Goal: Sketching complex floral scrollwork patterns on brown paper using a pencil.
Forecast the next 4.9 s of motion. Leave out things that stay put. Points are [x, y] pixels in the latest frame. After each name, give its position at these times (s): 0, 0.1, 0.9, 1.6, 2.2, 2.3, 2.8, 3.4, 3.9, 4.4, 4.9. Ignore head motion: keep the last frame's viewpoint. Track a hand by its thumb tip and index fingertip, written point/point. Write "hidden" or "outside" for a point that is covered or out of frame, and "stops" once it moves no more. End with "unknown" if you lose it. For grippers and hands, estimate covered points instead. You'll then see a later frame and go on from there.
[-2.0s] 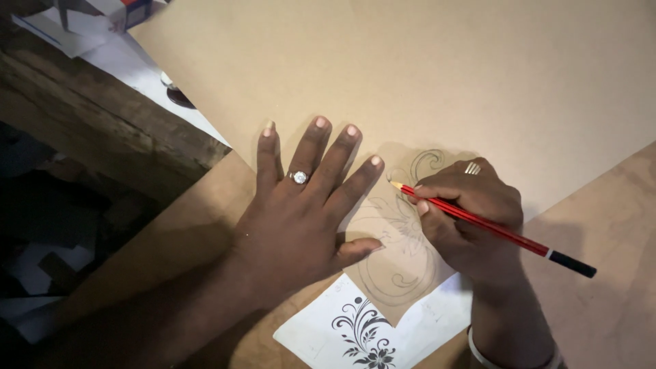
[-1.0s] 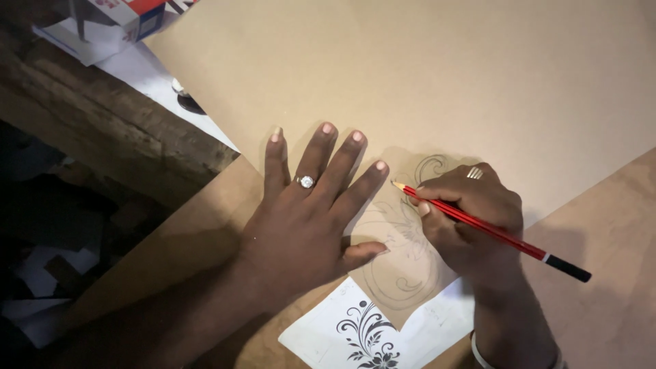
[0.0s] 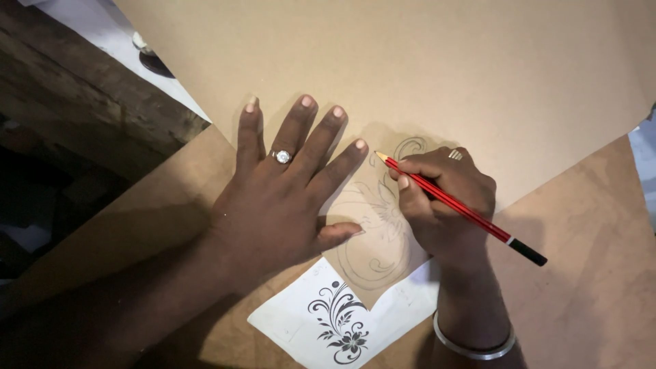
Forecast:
red pencil with black end: [460, 207] [463, 206] [458, 207] [453, 207] [459, 206] [458, 207] [463, 209] [468, 212] [474, 213] [481, 217] [488, 213]
right hand: [405, 173]/[405, 166] [407, 174]/[405, 167] [405, 171]/[404, 165] [402, 174]/[401, 165] [406, 170]/[409, 162] [407, 170]/[408, 164] [414, 176]/[412, 165] [416, 176]/[415, 171] [420, 182]/[418, 175] [423, 178]/[421, 179] [422, 177]/[424, 180]

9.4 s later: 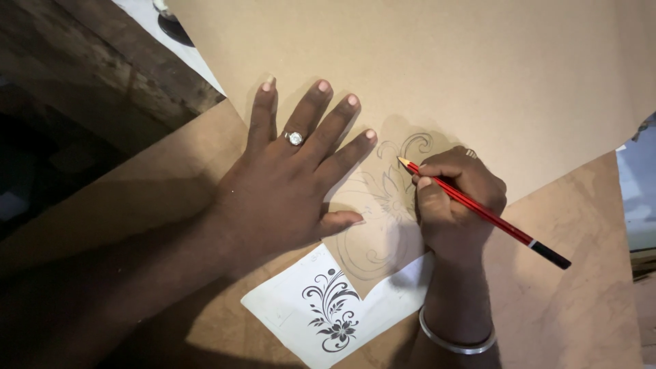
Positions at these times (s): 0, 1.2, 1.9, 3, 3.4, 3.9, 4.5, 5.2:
red pencil with black end: [483, 211] [474, 204] [473, 205] [474, 204] [473, 204] [480, 207] [488, 214] [496, 215]
right hand: [427, 179]/[428, 171] [419, 169]/[419, 166] [412, 165]/[415, 166] [413, 169]/[415, 167] [418, 169]/[416, 165] [424, 171]/[424, 168] [427, 184]/[427, 183] [436, 189]/[435, 179]

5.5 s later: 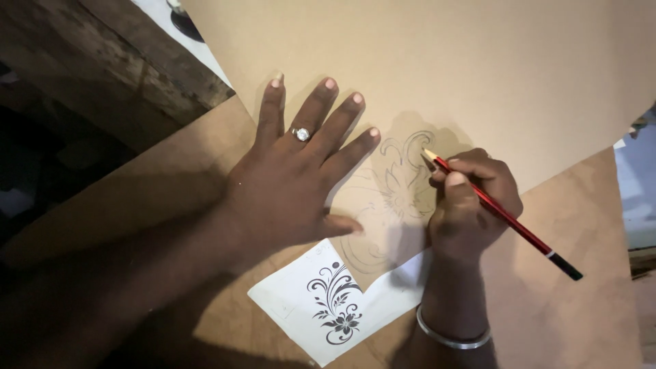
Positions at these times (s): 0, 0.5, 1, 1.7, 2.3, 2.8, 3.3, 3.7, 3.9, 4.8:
red pencil with black end: [501, 213] [452, 267] [402, 271] [396, 256] [384, 245] [382, 239] [381, 239] [379, 233] [377, 233] [378, 247]
large brown paper sheet with sketch: [420, 69] [420, 69] [427, 131] [452, 110] [583, 116] [582, 130] [566, 175] stops
white paper with printed floral design: [336, 297] [336, 297] [336, 309] [331, 298] [308, 210] [304, 216] [292, 221] stops
left hand: [355, 229]/[374, 129] [348, 226]/[374, 125] [341, 249]/[337, 159] [337, 254]/[333, 186] [348, 171]/[396, 95] [341, 175]/[377, 96] [337, 175]/[372, 95] [334, 166]/[358, 87] [333, 168]/[354, 89] [325, 173]/[350, 94]
right hand: [457, 175]/[452, 172] [434, 227]/[433, 213] [381, 243]/[400, 226] [380, 228]/[403, 210] [364, 225]/[391, 200] [366, 220]/[388, 198] [365, 223]/[384, 202] [366, 218]/[383, 195] [365, 217]/[383, 196] [368, 229]/[398, 210]

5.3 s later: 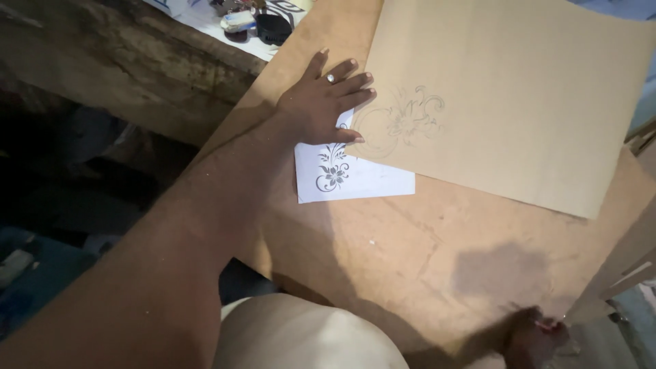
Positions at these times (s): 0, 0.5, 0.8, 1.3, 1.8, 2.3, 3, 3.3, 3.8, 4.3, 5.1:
red pencil with black end: [548, 327] [579, 316] [576, 304] [464, 225] [364, 210] [420, 181] [428, 169] [414, 169] [345, 200] [376, 168] [480, 183]
large brown paper sheet with sketch: [497, 97] [511, 95] [520, 95] [496, 49] [487, 52] [489, 47] [489, 47] [478, 35] [486, 47] [489, 49] [474, 29]
white paper with printed floral design: [336, 168] [334, 175] [340, 177] [330, 169] [326, 161] [335, 154] [334, 152] [330, 148] [332, 150] [331, 136] [333, 138]
large tan wooden board: [430, 200] [414, 192] [410, 190] [387, 159] stops
left hand: [359, 139]/[371, 89] [347, 146]/[360, 95] [345, 145]/[358, 95] [340, 140]/[349, 88] [343, 129]/[353, 79] [352, 119]/[358, 69] [350, 121]/[354, 70] [348, 117]/[361, 86] [350, 123]/[362, 88] [352, 125]/[361, 81] [352, 136]/[357, 86]
right hand: [532, 306]/[544, 316] [550, 308]/[561, 315] [561, 287]/[559, 307] [452, 214]/[482, 193] [352, 205]/[364, 173] [406, 160]/[423, 151] [418, 155]/[432, 149] [402, 159]/[421, 148] [332, 196]/[343, 167] [358, 165]/[382, 137] [443, 153]/[436, 132]

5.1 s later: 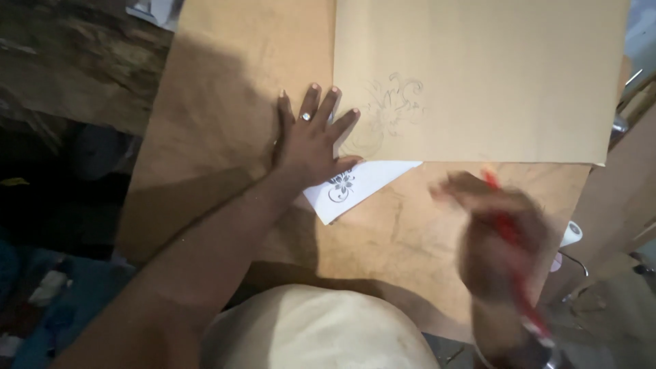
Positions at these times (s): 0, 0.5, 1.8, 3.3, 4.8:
red pencil with black end: [515, 251] hidden [444, 152] [441, 157] [439, 161]

